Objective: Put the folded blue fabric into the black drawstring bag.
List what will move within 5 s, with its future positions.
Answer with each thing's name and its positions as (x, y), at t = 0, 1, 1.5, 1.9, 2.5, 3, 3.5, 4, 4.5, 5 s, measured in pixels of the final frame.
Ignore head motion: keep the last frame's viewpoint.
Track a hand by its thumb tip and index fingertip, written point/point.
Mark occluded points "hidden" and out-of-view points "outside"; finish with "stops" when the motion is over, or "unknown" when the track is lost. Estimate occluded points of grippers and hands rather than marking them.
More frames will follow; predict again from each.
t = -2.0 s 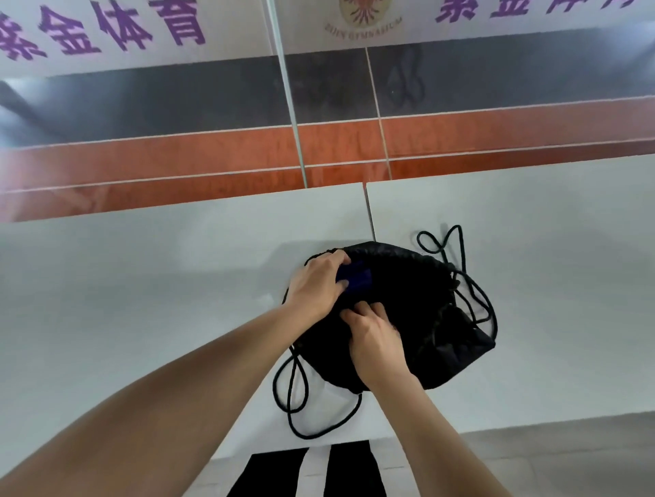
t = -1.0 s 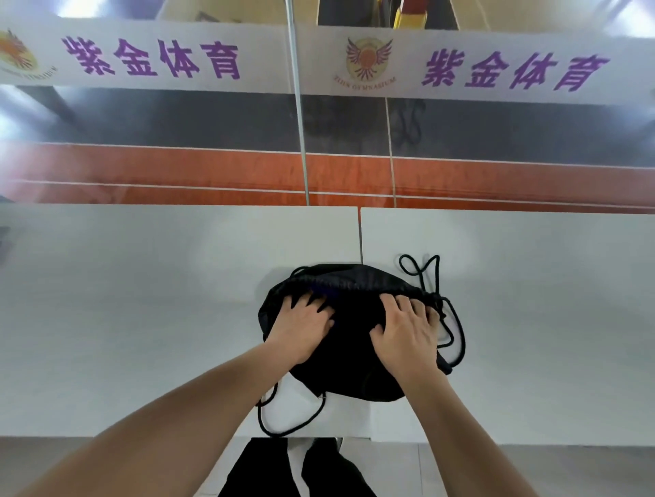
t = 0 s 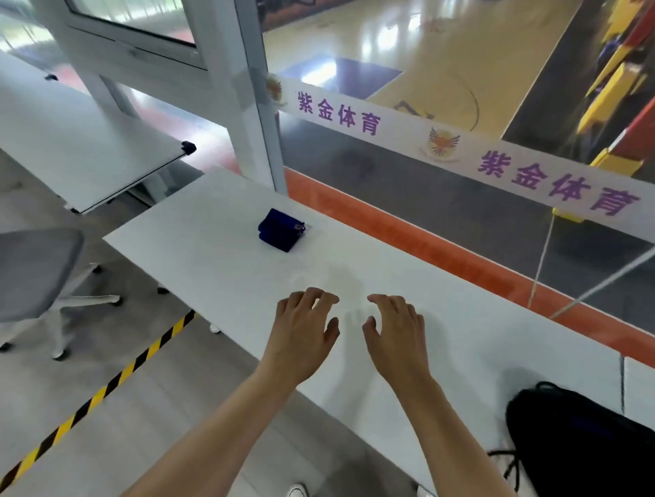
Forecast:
black drawstring bag: (594, 451) (594, 451) (594, 451) (594, 451) (594, 451) (594, 451) (594, 451) (594, 451) (618, 488) (625, 489)
folded blue fabric with white edge: (281, 230) (281, 230) (282, 225) (279, 239) (327, 275) (432, 430) outside outside outside outside
left hand: (325, 318)/(328, 300) (250, 228)/(253, 216) (266, 229)/(271, 217) (264, 234)/(269, 229) (311, 269)/(318, 258) (410, 421)/(424, 404) (583, 480)/(600, 478) (633, 471)/(646, 466) (609, 476)/(608, 446) (632, 441)/(640, 407)
right hand: (365, 318)/(365, 298) (282, 234)/(287, 220) (290, 230)/(300, 232) (288, 241)/(284, 253) (339, 285)/(344, 285) (460, 467)/(472, 455) outside outside outside outside

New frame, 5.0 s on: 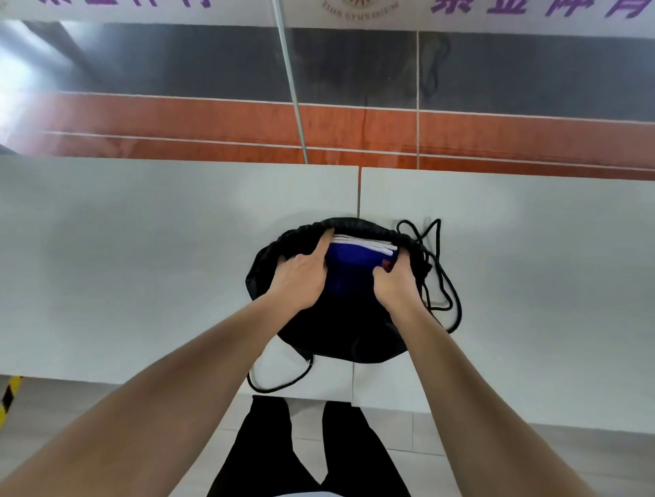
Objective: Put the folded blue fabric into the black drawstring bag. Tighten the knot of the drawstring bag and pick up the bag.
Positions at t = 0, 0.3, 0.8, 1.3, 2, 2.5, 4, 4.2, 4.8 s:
black drawstring bag: (340, 295) (346, 295) (356, 294) (361, 305) (355, 311) (350, 318) (362, 296) (358, 295) (390, 325)
folded blue fabric with white edge: (358, 266) (372, 263) (368, 266) (382, 285) (367, 280) hidden hidden hidden hidden
left hand: (323, 257)/(328, 222) (343, 271)/(348, 246) (365, 303)/(369, 288) (351, 307)/(367, 283) (260, 282)/(250, 306) (143, 229)/(149, 256) (283, 253)/(280, 229) (294, 259)/(294, 242) (317, 262)/(337, 265)
right hand: (380, 274)/(396, 249) (401, 271)/(425, 261) (437, 251)/(428, 233) (437, 255)/(444, 249) (450, 244)/(457, 264) (552, 263)/(535, 295) (410, 244)/(421, 227) (394, 252)/(402, 239) (498, 309)/(481, 321)

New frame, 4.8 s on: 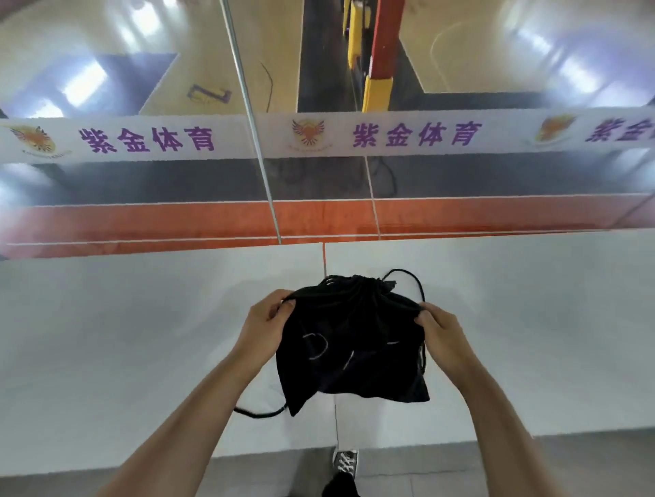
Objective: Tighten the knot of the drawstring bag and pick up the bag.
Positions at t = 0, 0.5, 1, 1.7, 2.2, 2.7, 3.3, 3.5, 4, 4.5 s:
black drawstring bag: (352, 340) outside hidden hidden hidden hidden hidden hidden hidden hidden
left hand: (295, 303)/(309, 303) (453, 443)/(460, 454) unknown
right hand: (425, 320)/(414, 329) outside unknown

